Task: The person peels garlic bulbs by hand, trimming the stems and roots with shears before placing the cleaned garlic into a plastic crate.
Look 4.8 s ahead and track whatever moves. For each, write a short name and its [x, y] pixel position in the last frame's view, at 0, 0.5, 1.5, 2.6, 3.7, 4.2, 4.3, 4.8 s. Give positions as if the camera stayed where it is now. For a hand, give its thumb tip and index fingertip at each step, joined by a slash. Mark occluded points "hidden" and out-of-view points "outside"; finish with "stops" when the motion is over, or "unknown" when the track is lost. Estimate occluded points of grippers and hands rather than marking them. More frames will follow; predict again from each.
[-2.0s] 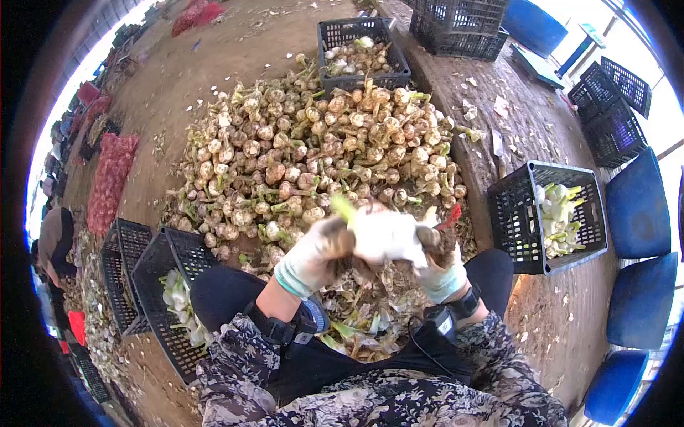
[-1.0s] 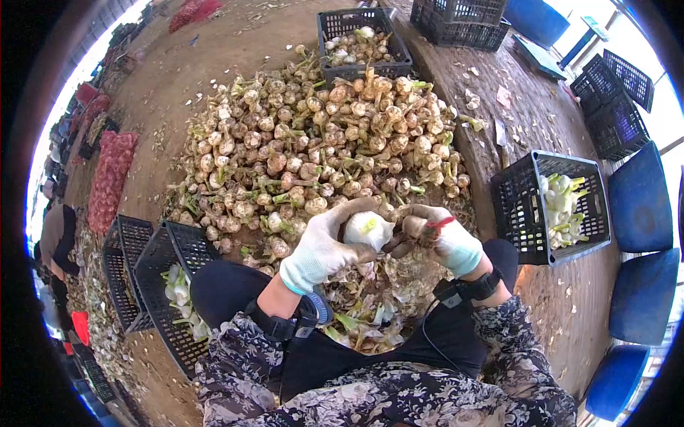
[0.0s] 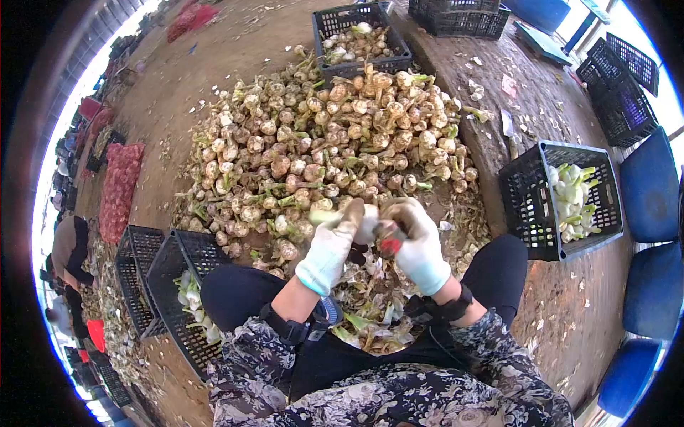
small trimming tool with red-wrapped handle: [389, 241] [413, 210] [373, 312] [363, 230] [403, 233] [403, 227] [404, 222] [405, 241]
white garlic bulb with short green stem: [360, 223] [338, 234] [336, 229] hidden hidden hidden hidden hidden
left hand: [360, 217]/[364, 207] [330, 210]/[341, 185] [328, 204]/[356, 198] [283, 195]/[294, 185] [370, 242]/[345, 184] [366, 239]/[331, 176] [366, 240]/[330, 177] [340, 222]/[341, 194]
right hand: [380, 227]/[386, 214] [401, 210]/[395, 205] [374, 297]/[368, 285] [372, 223]/[370, 210] [382, 208]/[383, 194] [378, 212]/[375, 197] [377, 213]/[375, 204] [374, 228]/[368, 206]

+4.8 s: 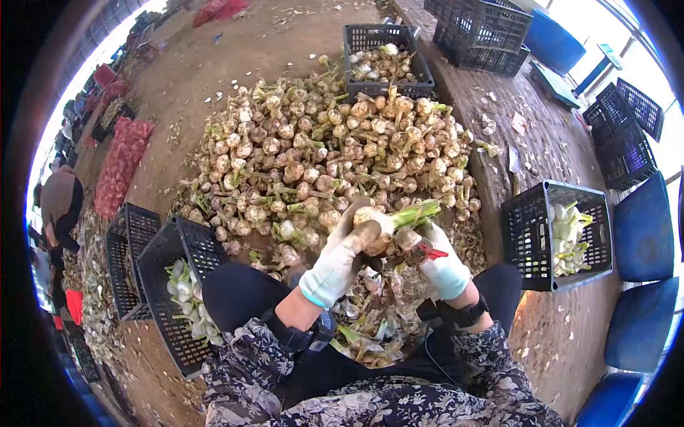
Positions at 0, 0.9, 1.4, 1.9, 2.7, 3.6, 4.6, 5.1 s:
small trimming tool with red-wrapped handle: [426, 252] [397, 248] [459, 252] [474, 219] [407, 275] [427, 242] [364, 293] [426, 245]
large garlic bulb with long green stem: [373, 226] [365, 223] [389, 247] [390, 250] [388, 252] [358, 242] [355, 233] [361, 246]
left hand: [370, 227]/[367, 201] [365, 222]/[363, 195] [388, 259]/[398, 227] [399, 269]/[401, 223] [402, 270]/[399, 225] [370, 230]/[354, 174] [343, 203]/[358, 188] [346, 207]/[366, 204]
right hand: [400, 237]/[396, 216] [398, 233]/[395, 216] [427, 260]/[420, 248] [461, 217]/[450, 214] [414, 256]/[417, 250] [390, 231]/[381, 220] [367, 258]/[385, 239] [392, 241]/[392, 241]

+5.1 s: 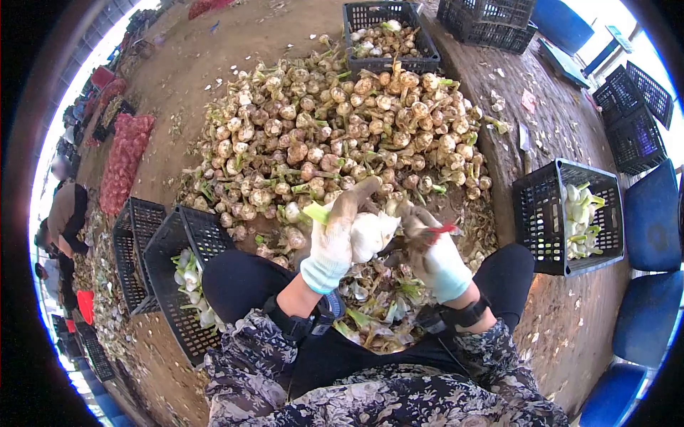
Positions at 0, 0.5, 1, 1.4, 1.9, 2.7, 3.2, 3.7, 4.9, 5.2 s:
small trimming tool with red-wrapped handle: [437, 232] [453, 232] [444, 220] [428, 242] [417, 224] [420, 269] [394, 298] hidden [451, 228] [427, 220]
large garlic bulb with long green stem: [367, 234] [380, 226] [376, 231] [382, 228] [373, 232] [375, 234] [348, 215] [566, 180] hidden hidden
left hand: [350, 192]/[372, 188] [368, 200]/[384, 183] [362, 198]/[381, 187] [382, 203]/[380, 185] [369, 206]/[379, 186] [362, 196]/[387, 198] [308, 174]/[338, 177] [292, 175]/[307, 163] [371, 204]/[368, 177] [392, 234]/[367, 181]
right hand: [401, 228]/[401, 227] [420, 232]/[404, 225] [430, 215]/[419, 214] [396, 223]/[405, 221] [410, 226]/[404, 219] [408, 239]/[407, 215] [408, 283]/[404, 262] [529, 197]/[518, 177] [415, 209]/[418, 189] [403, 204]/[406, 187]

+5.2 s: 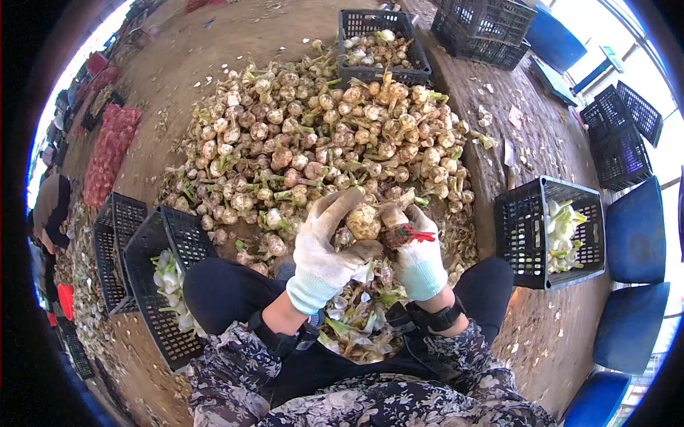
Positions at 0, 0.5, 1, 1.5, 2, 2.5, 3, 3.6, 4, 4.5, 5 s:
small trimming tool with red-wrapped handle: [411, 235] [429, 224] [408, 247] [449, 257] [433, 257] [413, 268] [418, 254] [403, 266] [389, 271] [411, 268] [407, 263]
garlic bulb with thin green stem: [363, 222] [372, 227] [365, 225] [380, 233] [384, 245] [381, 241] [374, 244] [360, 248] [361, 245] [347, 235] [394, 251]
left hand: [377, 249]/[355, 195] [387, 252]/[369, 198] [371, 228]/[358, 197] [397, 262]/[377, 204] [397, 273]/[390, 211] [387, 266]/[387, 216] [368, 252]/[368, 211] [367, 225]/[369, 205] [369, 226]/[370, 207] [333, 197]/[367, 205] [372, 218]/[365, 196]
right hand: [389, 219]/[392, 202] [397, 232]/[396, 222] [389, 232]/[389, 214] [432, 232]/[418, 227] [406, 246]/[409, 241] [401, 248]/[408, 238] [394, 249]/[392, 237] [376, 254]/[372, 242] [377, 256]/[379, 254] [422, 264]/[415, 252] [398, 261]/[399, 233]

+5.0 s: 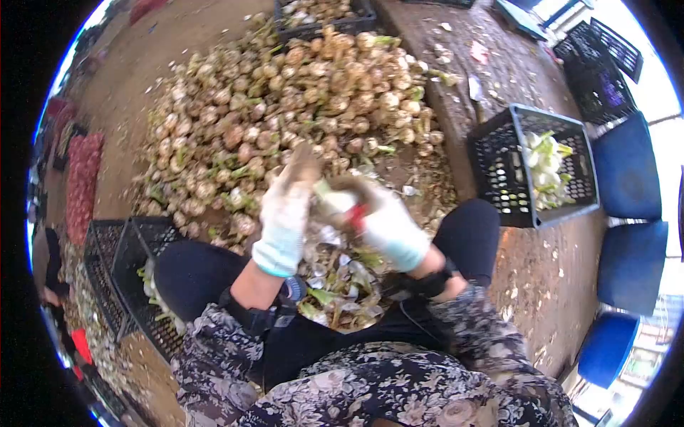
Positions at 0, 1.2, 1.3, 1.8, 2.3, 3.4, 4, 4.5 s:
small trimming tool with red-wrapped handle: [356, 216] [316, 210] [311, 208] [323, 207] [355, 163] [333, 174] [348, 191] [352, 197]
reddish-skinned garlic bulb with green stem: hidden [277, 186] [266, 186] [195, 212] [273, 182] [260, 183] [259, 188] [299, 207]
left hand: [298, 171]/[298, 151] [255, 188]/[286, 178] [241, 193]/[272, 177] [202, 224]/[189, 179] [283, 208]/[258, 159] [245, 193]/[261, 156] [248, 212]/[261, 165] [300, 227]/[301, 177]
right hand: [343, 214]/[342, 183] [293, 194]/[291, 152] [288, 187]/[285, 148] [266, 196]/[266, 165] [304, 156]/[299, 150] [299, 184]/[302, 172] [352, 177]/[342, 170] [316, 191]/[319, 182]

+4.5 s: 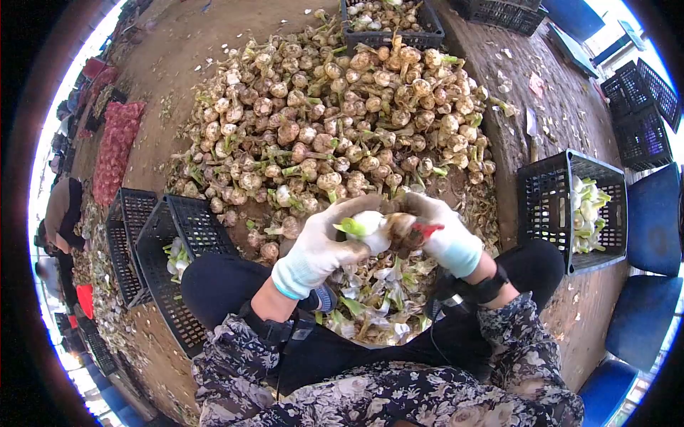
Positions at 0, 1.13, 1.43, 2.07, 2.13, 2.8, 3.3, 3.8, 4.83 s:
small trimming tool with red-wrapped handle: [423, 231] [395, 227] [415, 198] [403, 207] [420, 188] [377, 268] [599, 229] [564, 216] [456, 186]
reddish-skinned garlic bulb with green stem: [370, 232] [343, 220] [316, 228] [340, 226] [333, 222] [319, 222] [592, 166] hidden hidden
left hand: [371, 254]/[375, 201] [336, 193]/[334, 169] [299, 200]/[321, 187] [325, 183]/[340, 170] [310, 178]/[331, 167] [286, 176]/[324, 173] [321, 205]/[320, 182] [354, 200]/[351, 182] [353, 206]/[345, 167]
right hand: [391, 219]/[391, 207] [368, 214]/[357, 199] [400, 211]/[389, 207] [395, 201]/[394, 185] [403, 200]/[404, 194] [375, 256]/[381, 249] [570, 179]/[547, 149] [399, 232]/[405, 219] [408, 200]/[402, 175]

